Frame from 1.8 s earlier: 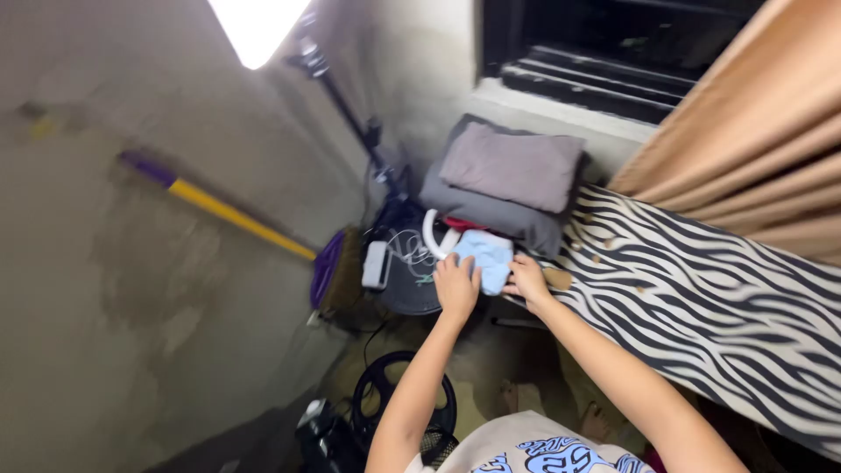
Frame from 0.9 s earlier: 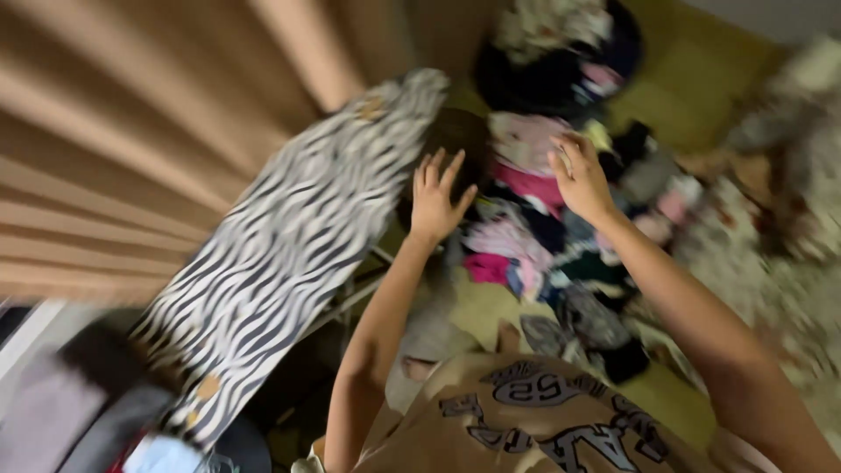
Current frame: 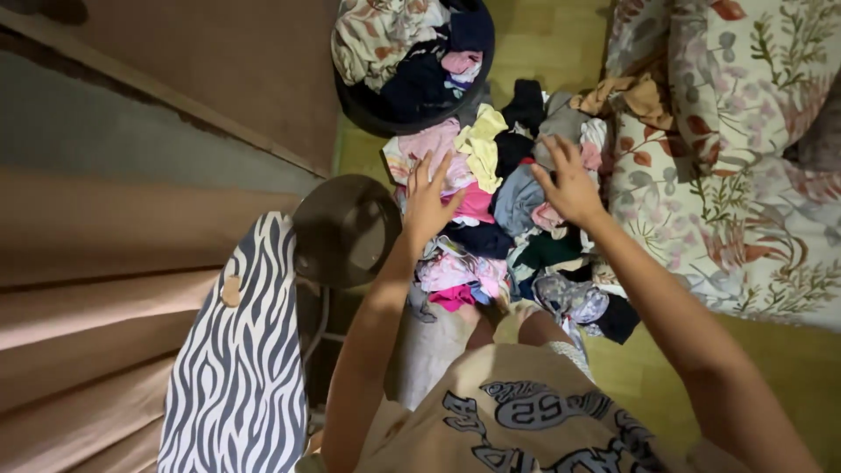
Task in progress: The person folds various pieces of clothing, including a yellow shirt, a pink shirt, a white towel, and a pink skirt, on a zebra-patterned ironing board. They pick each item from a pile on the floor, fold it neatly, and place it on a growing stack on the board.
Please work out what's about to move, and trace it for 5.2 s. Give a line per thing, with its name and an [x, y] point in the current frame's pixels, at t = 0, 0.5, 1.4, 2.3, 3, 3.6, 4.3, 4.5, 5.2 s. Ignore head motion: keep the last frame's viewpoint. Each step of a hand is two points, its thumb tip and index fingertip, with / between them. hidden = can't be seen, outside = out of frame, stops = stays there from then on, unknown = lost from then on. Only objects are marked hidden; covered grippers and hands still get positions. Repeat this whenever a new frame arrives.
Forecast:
pale yellow shirt: [482, 145] [482, 145] [466, 152] [427, 217] [296, 375] [215, 439] [173, 466] [171, 449] [135, 455]
left hand: [464, 192]/[449, 153] [443, 205]/[431, 180] [461, 212]/[454, 198] [409, 206]/[392, 191] [259, 385]/[251, 368] outside outside outside outside
right hand: [535, 171]/[544, 138] [519, 151]/[511, 129] [469, 191]/[471, 189] [442, 191]/[444, 179] [279, 285]/[265, 284] outside [218, 394]/[199, 406] [173, 380]/[136, 403] [188, 309]/[154, 317]

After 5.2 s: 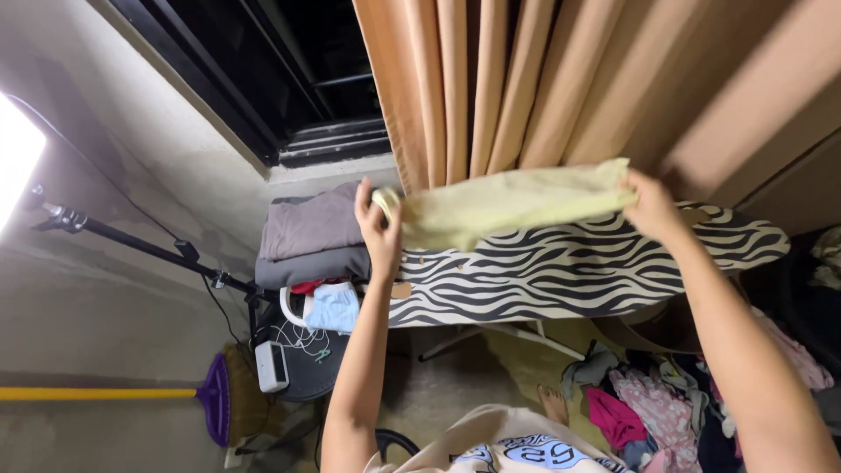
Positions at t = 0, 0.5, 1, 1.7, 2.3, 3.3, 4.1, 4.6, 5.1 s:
pale yellow shirt: [506, 204] [510, 262] [496, 290] [455, 184] [495, 253] [483, 280] [496, 275] [510, 277] [507, 282]
left hand: [397, 207]/[396, 203] [432, 266]/[417, 264] [419, 261]/[410, 267] [329, 181]/[311, 165] [405, 309]/[403, 302] [402, 249]/[379, 247] [405, 270]/[395, 265] [448, 249]/[427, 246] [467, 276]/[457, 261]
right hand: [626, 204]/[614, 179] [575, 243]/[590, 238] [547, 249]/[559, 249] [601, 133]/[598, 127] [591, 252]/[594, 252] [538, 233]/[545, 226] [575, 232]/[579, 232] [563, 252]/[565, 233] [561, 255]/[564, 236]

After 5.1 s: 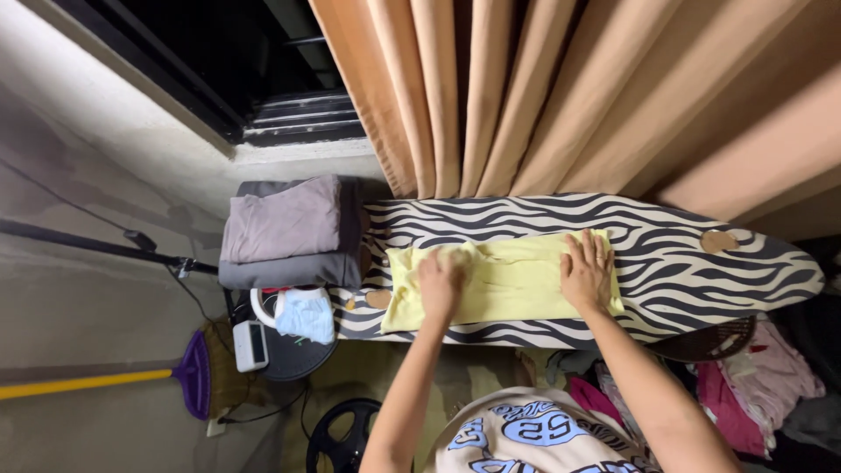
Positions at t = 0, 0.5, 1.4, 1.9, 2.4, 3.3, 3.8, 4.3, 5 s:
pale yellow shirt: [502, 280] [508, 279] [463, 285] [449, 286] [408, 282] [444, 276] [333, 264] [257, 202] [227, 209]
left hand: [460, 272]/[450, 255] [538, 278]/[527, 246] [508, 256]/[492, 245] [510, 275]/[505, 264] [381, 267]/[401, 263] [425, 286]/[429, 281] [322, 259]/[346, 247] [217, 220]/[222, 207] [288, 242]/[273, 213]
right hand: [564, 254]/[569, 233] [600, 251]/[624, 265] [516, 260]/[514, 249] [518, 267]/[535, 266] [421, 270]/[427, 258] [452, 265]/[455, 261] [338, 286]/[337, 265] [283, 204]/[292, 177] [306, 236]/[298, 205]

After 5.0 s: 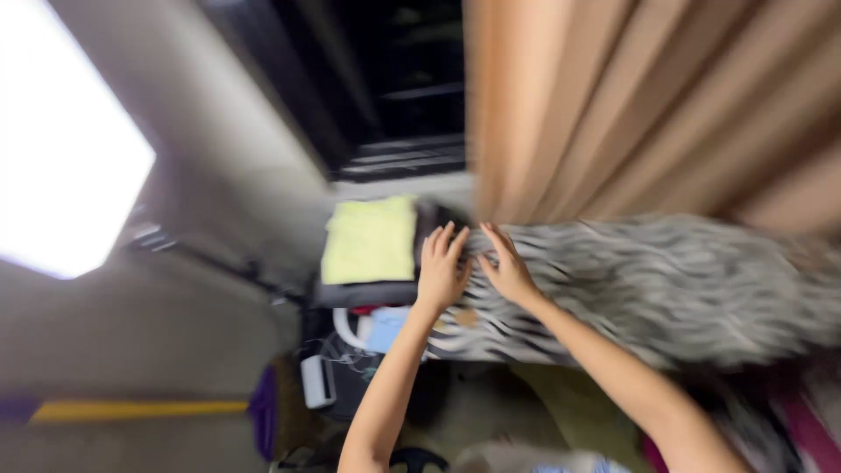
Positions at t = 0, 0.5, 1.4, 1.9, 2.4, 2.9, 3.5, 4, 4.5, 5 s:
light pink printed shirt: outside outside outside outside outside outside outside outside [767, 395] [735, 403]
left hand: [469, 262]/[463, 231] [790, 393]/[827, 353] outside [764, 466]/[778, 451] [761, 471]/[758, 459] outside outside [771, 336]/[758, 322] [662, 247]/[649, 226] [790, 348]/[793, 301]
right hand: [481, 258]/[485, 226] outside outside outside outside outside outside [805, 357]/[810, 353] [764, 316]/[740, 311] outside

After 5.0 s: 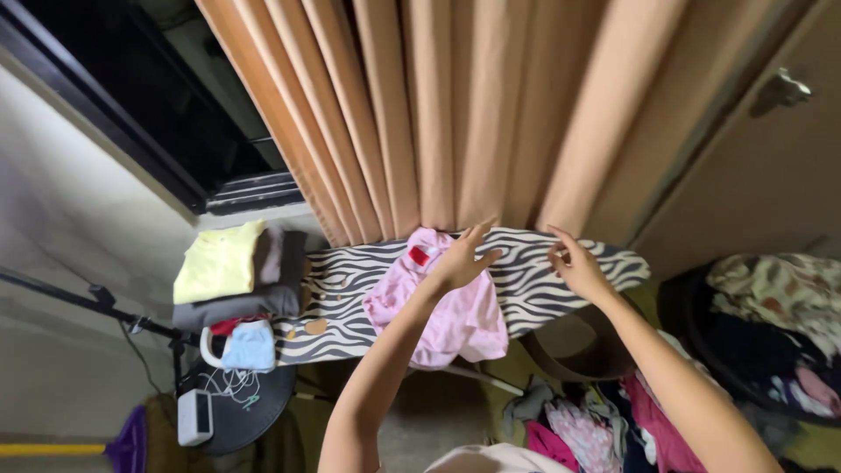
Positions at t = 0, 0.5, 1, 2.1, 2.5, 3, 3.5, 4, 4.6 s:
light pink printed shirt: [436, 302] [436, 302] [436, 302] [436, 302] [436, 302] [449, 277] [425, 263] [372, 234] [303, 205]
left hand: [499, 255]/[493, 219] [602, 297]/[611, 286] outside [590, 371]/[597, 326] [465, 319]/[461, 296] [415, 306]/[409, 299] [403, 244]/[408, 245] [329, 226]/[336, 226] [389, 257]/[390, 264]
right hand: [552, 256]/[548, 231] [703, 368]/[723, 343] outside [714, 424]/[740, 387] [535, 310]/[530, 291] [474, 265]/[472, 267] [422, 218]/[418, 211] [426, 191]/[419, 192] [383, 223]/[373, 220]

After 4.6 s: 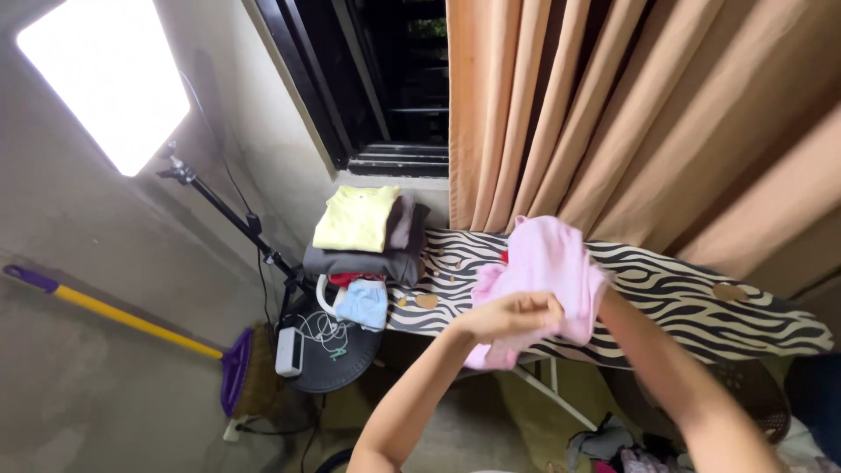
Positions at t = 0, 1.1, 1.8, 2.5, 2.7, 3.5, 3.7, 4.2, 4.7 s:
light pink printed shirt: [536, 289] [534, 253] [529, 258] [522, 257] [528, 264] [520, 298] [513, 289] [515, 250] [505, 294]
left hand: [553, 322]/[549, 327] [550, 270]/[563, 269] [479, 217]/[495, 213] [469, 211]/[486, 210] [468, 213]/[486, 214] [453, 227]/[457, 236] [424, 222]/[431, 225] [385, 201]/[411, 194] [424, 334]/[423, 332]
right hand: [540, 273]/[529, 267] [551, 226]/[542, 215] [581, 227]/[569, 214] [567, 213]/[554, 200] [591, 207]/[574, 193] [586, 235]/[575, 244] [601, 220]/[591, 219] [647, 197]/[641, 180] [589, 322]/[582, 320]

